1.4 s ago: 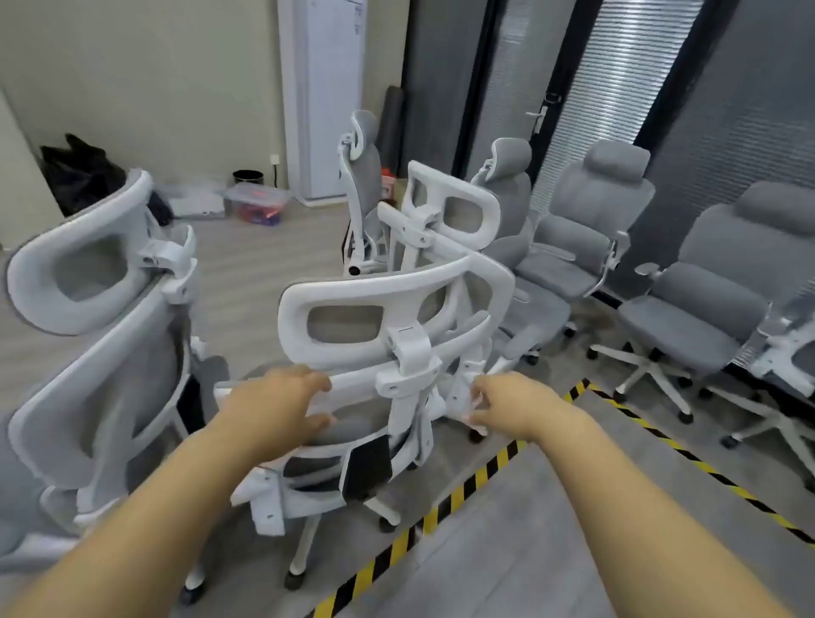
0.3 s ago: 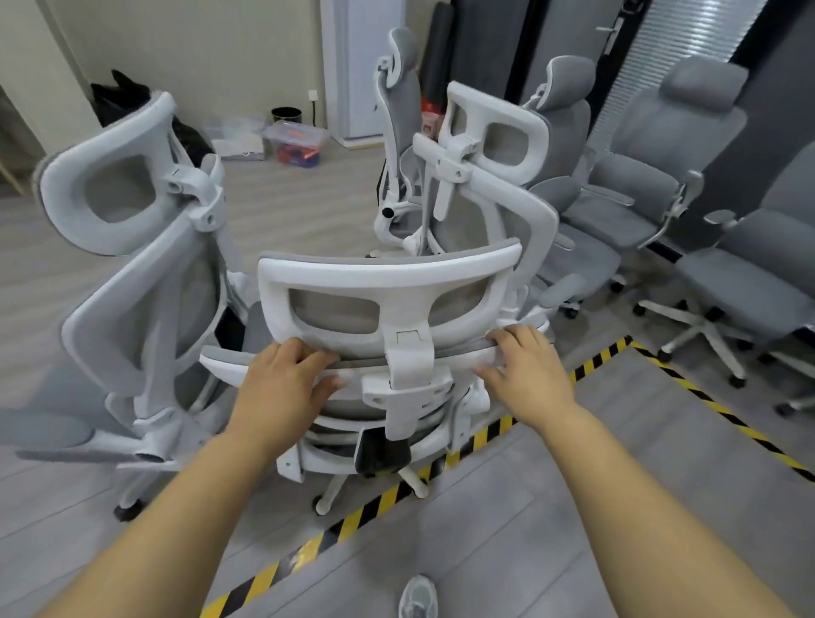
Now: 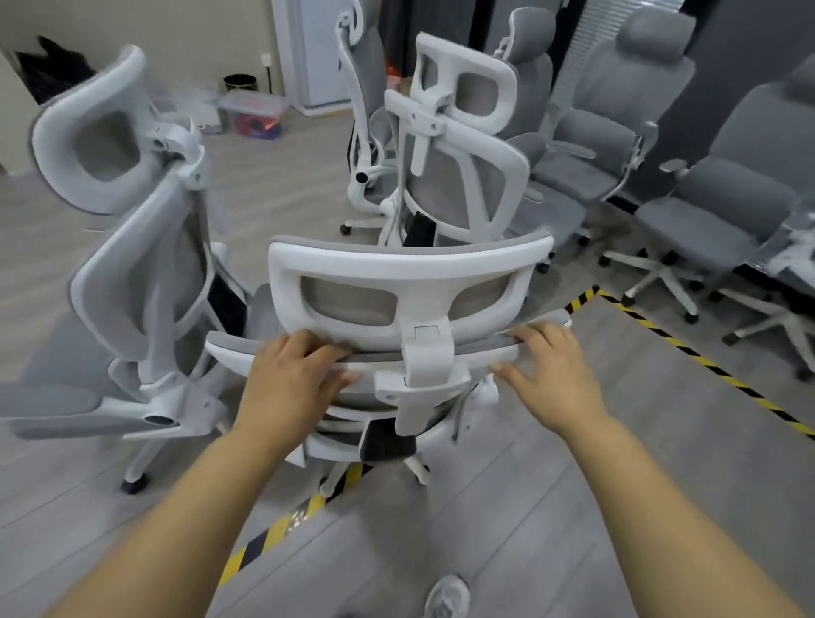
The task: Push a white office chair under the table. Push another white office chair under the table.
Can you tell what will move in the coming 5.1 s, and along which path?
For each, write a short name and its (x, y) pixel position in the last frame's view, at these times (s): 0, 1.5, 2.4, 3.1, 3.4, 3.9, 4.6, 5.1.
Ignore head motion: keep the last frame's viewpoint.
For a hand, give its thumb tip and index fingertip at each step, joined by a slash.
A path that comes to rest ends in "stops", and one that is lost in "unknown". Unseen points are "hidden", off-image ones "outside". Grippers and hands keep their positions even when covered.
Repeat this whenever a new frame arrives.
white office chair with gray mesh: (395, 370) outside outside outside outside outside outside outside
left hand: (350, 370)/(339, 356) outside outside outside outside outside outside outside
right hand: (491, 355)/(507, 327) outside outside outside outside outside outside outside

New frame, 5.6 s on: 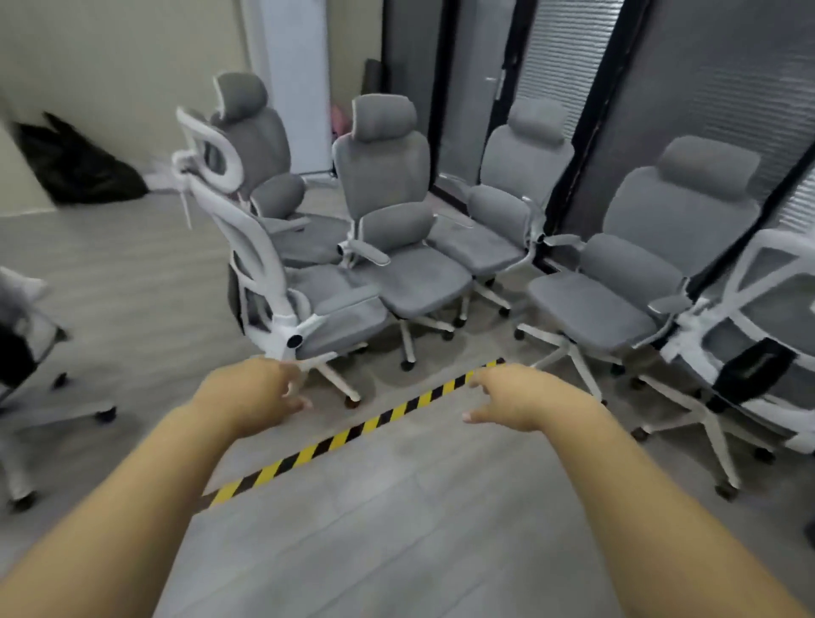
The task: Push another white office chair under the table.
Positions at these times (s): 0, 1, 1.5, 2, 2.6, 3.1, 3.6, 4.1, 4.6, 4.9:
white office chair with gray mesh: (280, 287) (280, 287) (278, 274) (283, 278) (279, 308) (253, 364) (216, 486) outside outside outside
left hand: (313, 400)/(302, 387) (87, 262)/(84, 258) (113, 207)/(112, 205) (142, 184)/(153, 175) (152, 200)/(165, 193) (70, 238)/(118, 245) (68, 337)/(109, 324) (84, 477)/(124, 477) outside outside
right hand: (459, 413)/(467, 380) (196, 260)/(209, 249) (190, 193)/(207, 187) (216, 204)/(222, 194) (196, 239)/(213, 232) (118, 315)/(150, 310) outside outside unknown

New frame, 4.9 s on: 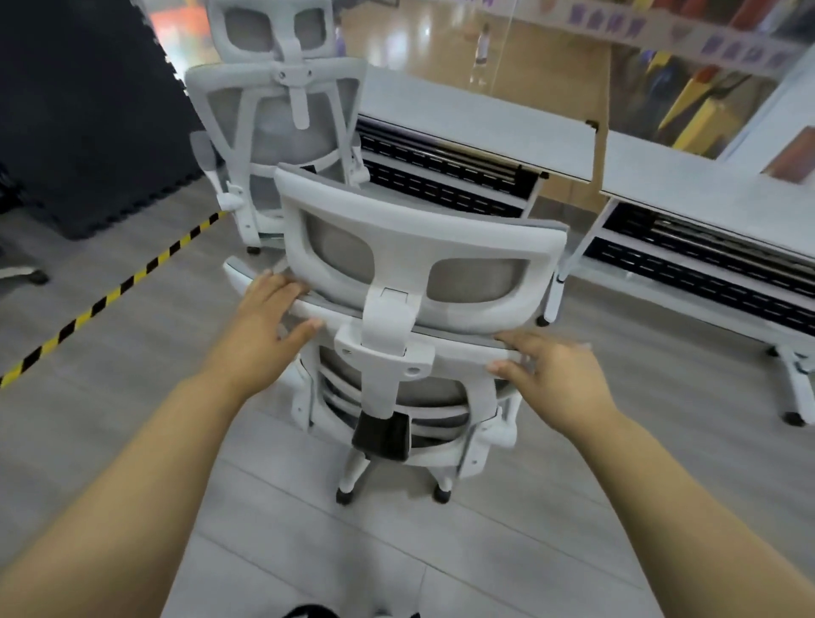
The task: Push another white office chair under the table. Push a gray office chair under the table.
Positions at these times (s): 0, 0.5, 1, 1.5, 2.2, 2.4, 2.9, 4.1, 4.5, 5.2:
white office chair with gray mesh: (392, 354) (397, 222) (409, 158) (422, 122) (421, 104) (426, 101) (431, 227) stops
left hand: (317, 321)/(305, 290) (355, 197)/(354, 177) (378, 136)/(378, 125) (394, 105)/(392, 95) (394, 96)/(397, 77) (390, 95)/(386, 91) (302, 136)/(285, 138) outside unknown
right hand: (489, 366)/(496, 336) (472, 244)/(485, 229) (463, 175)/(476, 168) (467, 131)/(478, 128) (464, 113)/(472, 113) (468, 110)/(476, 111) (388, 106)/(386, 101) outside unknown

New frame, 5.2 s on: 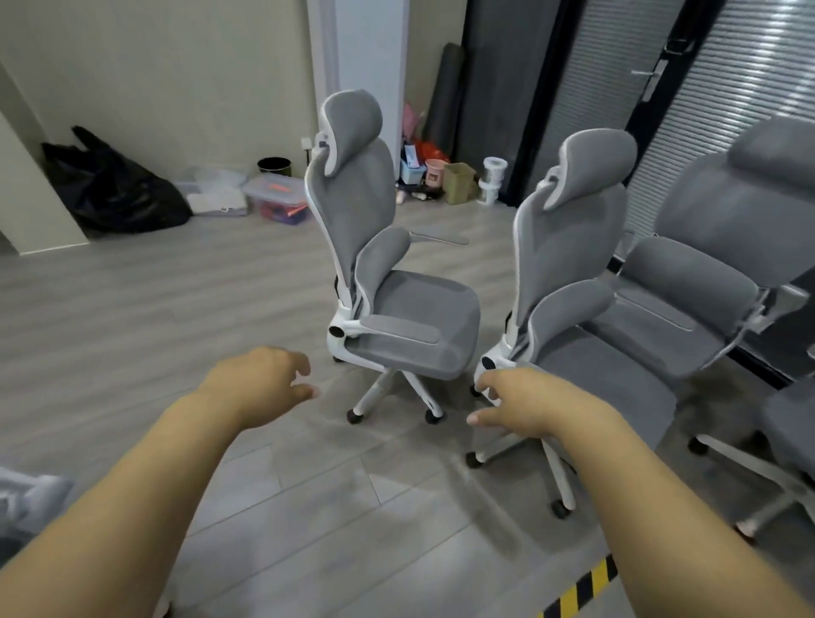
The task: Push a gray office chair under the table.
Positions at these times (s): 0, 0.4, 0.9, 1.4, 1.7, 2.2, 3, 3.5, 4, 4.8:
gray office chair with white frame: (379, 268) (379, 268) (379, 268) (382, 272) (395, 279) (402, 277) (367, 316) (328, 368) (318, 452) outside
left hand: (320, 382)/(309, 367) (266, 282)/(257, 277) (218, 212)/(214, 212) (232, 171)/(234, 170) (264, 156)/(266, 156) (315, 140)/(325, 143) (267, 157)/(287, 170) (202, 177)/(230, 197) (205, 228)/(229, 248) (245, 445)/(269, 476)
right hand: (463, 415)/(474, 389) (369, 295)/(377, 279) (297, 217)/(306, 211) (289, 155)/(299, 156) (306, 165)/(319, 163) (309, 160)/(324, 162) (269, 201)/(283, 201) (188, 243)/(204, 244) (145, 305)/(158, 311) (59, 555)/(40, 614)

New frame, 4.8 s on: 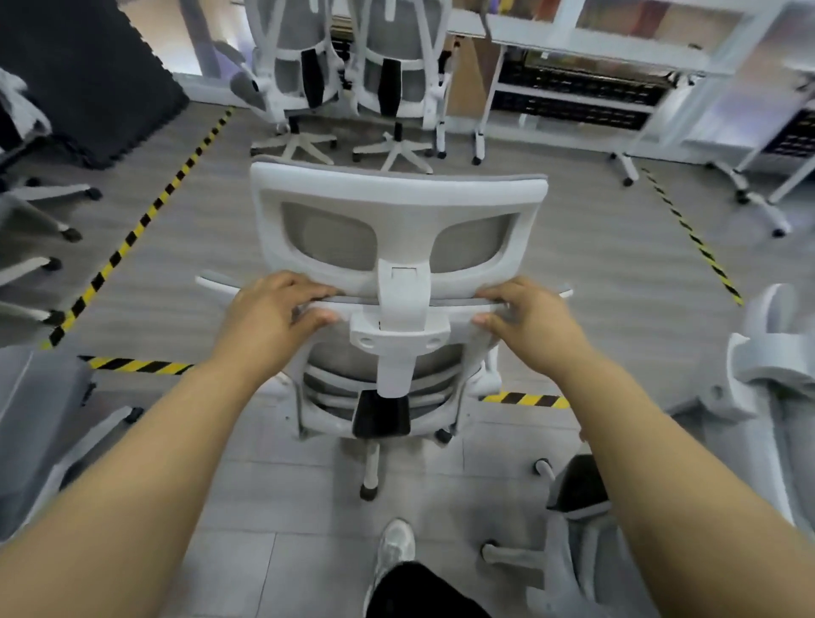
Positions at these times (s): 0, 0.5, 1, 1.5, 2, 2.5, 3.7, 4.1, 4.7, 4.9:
gray office chair with white frame: (392, 338) (444, 214) (476, 148) (509, 110) (534, 83) (549, 61) (551, 38) (552, 36) (544, 45) (544, 45)
left hand: (338, 315)/(332, 294) (407, 175)/(405, 166) (454, 106)/(456, 106) (495, 68)/(493, 68) (526, 43)/(527, 38) (543, 21)/(543, 18) outside outside (567, 23)/(566, 26) (586, 43)/(588, 47)
right hand: (472, 318)/(475, 295) (504, 191)/(510, 183) (526, 128)/(532, 124) (550, 90)/(556, 87) (575, 60)/(579, 59) (585, 35)/(589, 35) (581, 8)/(585, 10) (579, 8)/(587, 4) (599, 32)/(609, 40) (611, 54)/(623, 64)

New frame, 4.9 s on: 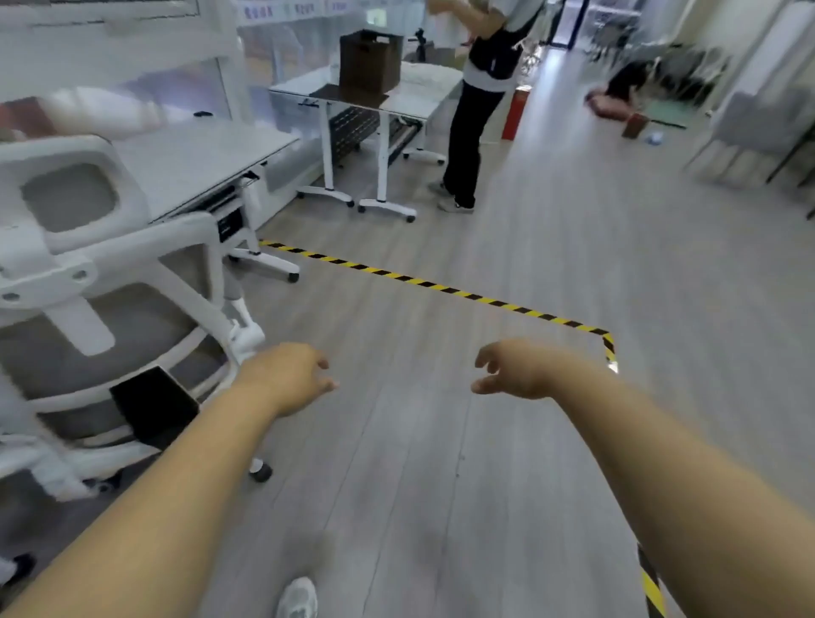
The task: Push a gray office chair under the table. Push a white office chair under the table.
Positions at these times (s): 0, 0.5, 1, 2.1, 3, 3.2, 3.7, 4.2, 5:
white office chair with gray mesh: hidden outside outside outside outside outside outside outside (790, 386)
left hand: (342, 378)/(330, 362) (618, 387)/(604, 369) outside outside outside outside outside outside (793, 379)/(759, 358)
right hand: (471, 387)/(480, 364) (775, 484)/(781, 470) outside unknown

